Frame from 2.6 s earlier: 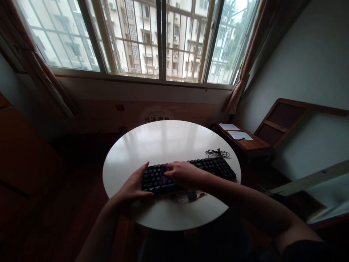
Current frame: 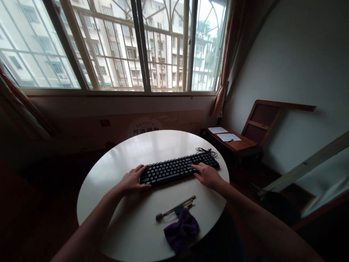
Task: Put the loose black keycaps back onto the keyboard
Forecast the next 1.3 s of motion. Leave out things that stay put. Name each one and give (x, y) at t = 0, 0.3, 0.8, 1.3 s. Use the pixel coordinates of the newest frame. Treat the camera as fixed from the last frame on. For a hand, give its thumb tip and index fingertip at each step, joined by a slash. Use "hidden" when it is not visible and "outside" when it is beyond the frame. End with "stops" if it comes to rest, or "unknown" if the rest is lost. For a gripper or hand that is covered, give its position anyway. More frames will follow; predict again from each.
black keyboard: (179, 168) (180, 161) (187, 157) (193, 152)
left hand: (149, 186)/(148, 166) (156, 178)/(153, 161) (180, 176)/(174, 174) (197, 177)/(192, 175)
right hand: (195, 174)/(192, 165) (190, 169)/(189, 163) (191, 156)/(194, 152) (182, 160)/(189, 149)

